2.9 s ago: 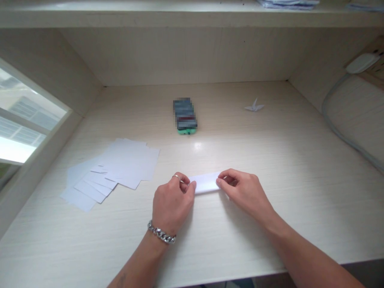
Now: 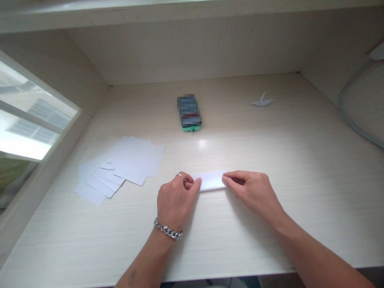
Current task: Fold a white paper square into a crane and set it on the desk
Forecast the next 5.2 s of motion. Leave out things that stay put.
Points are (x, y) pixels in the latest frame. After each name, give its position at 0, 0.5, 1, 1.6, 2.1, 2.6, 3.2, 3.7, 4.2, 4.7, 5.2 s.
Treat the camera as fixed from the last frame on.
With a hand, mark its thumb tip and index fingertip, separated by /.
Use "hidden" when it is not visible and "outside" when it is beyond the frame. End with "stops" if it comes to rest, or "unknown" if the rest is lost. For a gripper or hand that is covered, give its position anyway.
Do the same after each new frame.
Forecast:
folded white paper: (211, 181) (211, 181) (212, 180) (207, 178) (207, 183) (212, 182) (211, 186) (214, 184) (217, 182) (206, 172) (206, 181)
left hand: (197, 179)/(193, 185) (197, 180)/(193, 184) (199, 180)/(197, 182) (203, 181)/(195, 180) (200, 205)/(205, 193) (216, 217)/(215, 194) (202, 224)/(199, 198) (206, 198)/(208, 198) (206, 197)/(207, 202) (197, 162)/(193, 165) (202, 171)/(201, 172)
right hand: (228, 179)/(221, 179) (228, 179)/(221, 179) (228, 177)/(222, 177) (218, 192)/(211, 187) (210, 205)/(208, 190) (232, 206)/(229, 187) (214, 216)/(210, 194) (218, 215)/(209, 196) (228, 199)/(221, 191) (213, 162)/(214, 168) (207, 171)/(206, 174)

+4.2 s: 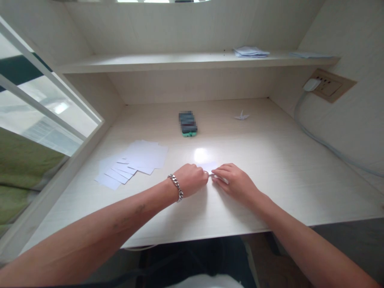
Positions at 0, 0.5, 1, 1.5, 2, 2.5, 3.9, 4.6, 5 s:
folded white paper: (208, 167) (199, 159) (199, 166) (195, 159) (201, 165) (195, 157) (193, 155) stops
left hand: (199, 178)/(200, 183) (193, 151)/(190, 156) (196, 158)/(196, 161) (191, 154)/(190, 157) (189, 164)/(189, 168) (191, 155)/(190, 156) (194, 159)/(191, 157) (193, 160)/(191, 160) (191, 155)/(189, 160)
right hand: (215, 179)/(211, 175) (204, 152)/(205, 157) (200, 158)/(199, 162) (208, 152)/(208, 155) (206, 155)/(208, 158) (200, 152)/(198, 158) (200, 150)/(203, 155) (199, 150)/(201, 157) (198, 155)/(196, 153)

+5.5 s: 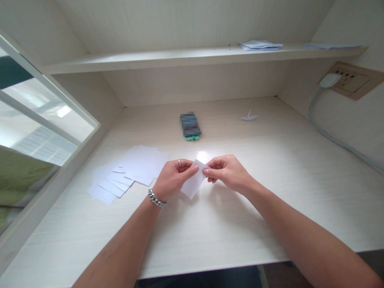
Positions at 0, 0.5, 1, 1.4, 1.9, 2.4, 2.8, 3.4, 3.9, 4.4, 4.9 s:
folded white paper: (195, 179) (192, 191) (192, 191) (194, 188) (200, 161) (207, 177) (207, 171) (210, 181) (213, 183) (213, 182) (215, 181)
left hand: (200, 168)/(198, 171) (205, 172)/(200, 175) (202, 168)/(198, 174) (199, 160)/(194, 175) (201, 168)/(193, 172) (199, 167)/(198, 166) (201, 163)/(199, 167) (204, 168)/(202, 175) stops
right hand: (203, 172)/(203, 173) (201, 174)/(204, 183) (200, 174)/(203, 182) (202, 172)/(204, 179) (211, 154)/(211, 159) (202, 169)/(201, 171) (202, 162)/(202, 167) (201, 166)/(200, 170) (204, 166)/(206, 167) (207, 160)/(214, 164) (213, 152)/(219, 156)

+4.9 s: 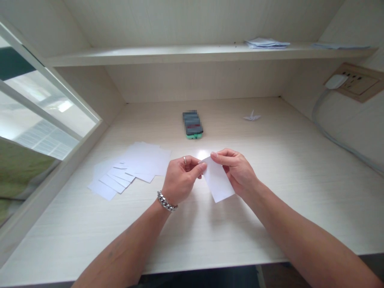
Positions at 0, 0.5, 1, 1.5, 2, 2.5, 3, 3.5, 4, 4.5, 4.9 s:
folded white paper: (218, 179) (214, 175) (209, 173) (202, 168) (203, 166) (212, 172) (205, 179) (201, 176) (198, 179) (197, 184) (197, 183)
left hand: (207, 166)/(203, 171) (205, 164)/(203, 168) (203, 162)/(200, 161) (198, 157)/(193, 160) (196, 157)/(191, 159) (203, 171)/(203, 175) (207, 170)/(205, 171) (206, 170)/(202, 168) (202, 169)/(202, 166) (204, 173)/(205, 174) (202, 172)/(204, 172)
right hand: (217, 150)/(223, 155) (209, 155)/(209, 159) (208, 165)/(207, 170) (214, 164)/(212, 168) (217, 162)/(215, 165) (217, 154)/(217, 158) (211, 156)/(209, 159) (209, 167)/(207, 167) (212, 169)/(205, 163) (207, 170)/(201, 171) (207, 174)/(201, 169)

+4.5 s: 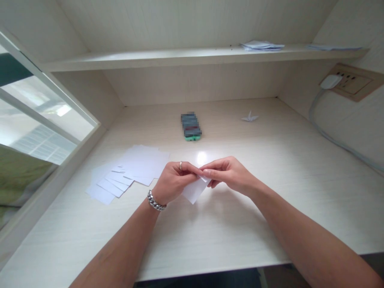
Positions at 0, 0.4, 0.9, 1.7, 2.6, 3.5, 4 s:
folded white paper: (195, 186) (195, 186) (194, 182) stops
left hand: (202, 175)/(203, 176) (200, 174)/(202, 174) (199, 168)/(201, 164) (202, 168)/(201, 167) (201, 171)/(201, 174) stops

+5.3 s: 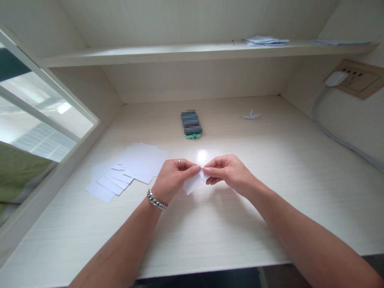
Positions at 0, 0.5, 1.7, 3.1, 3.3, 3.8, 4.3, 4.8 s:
folded white paper: (195, 180) (196, 180) (195, 177) (198, 170) (198, 171) (203, 178) (187, 165) (196, 170)
left hand: (204, 169)/(200, 174) (202, 168)/(201, 174) (201, 167)/(199, 172) (200, 159)/(198, 165) (199, 159)/(198, 165) (204, 165)/(202, 171) (187, 155)/(184, 159) (198, 161)/(195, 165)
right hand: (202, 171)/(203, 175) (202, 169)/(203, 174) (208, 167)/(209, 173) (207, 164)/(207, 169) (207, 165)/(207, 170) (206, 169)/(207, 174) (213, 164)/(214, 168) (210, 171)/(211, 174)

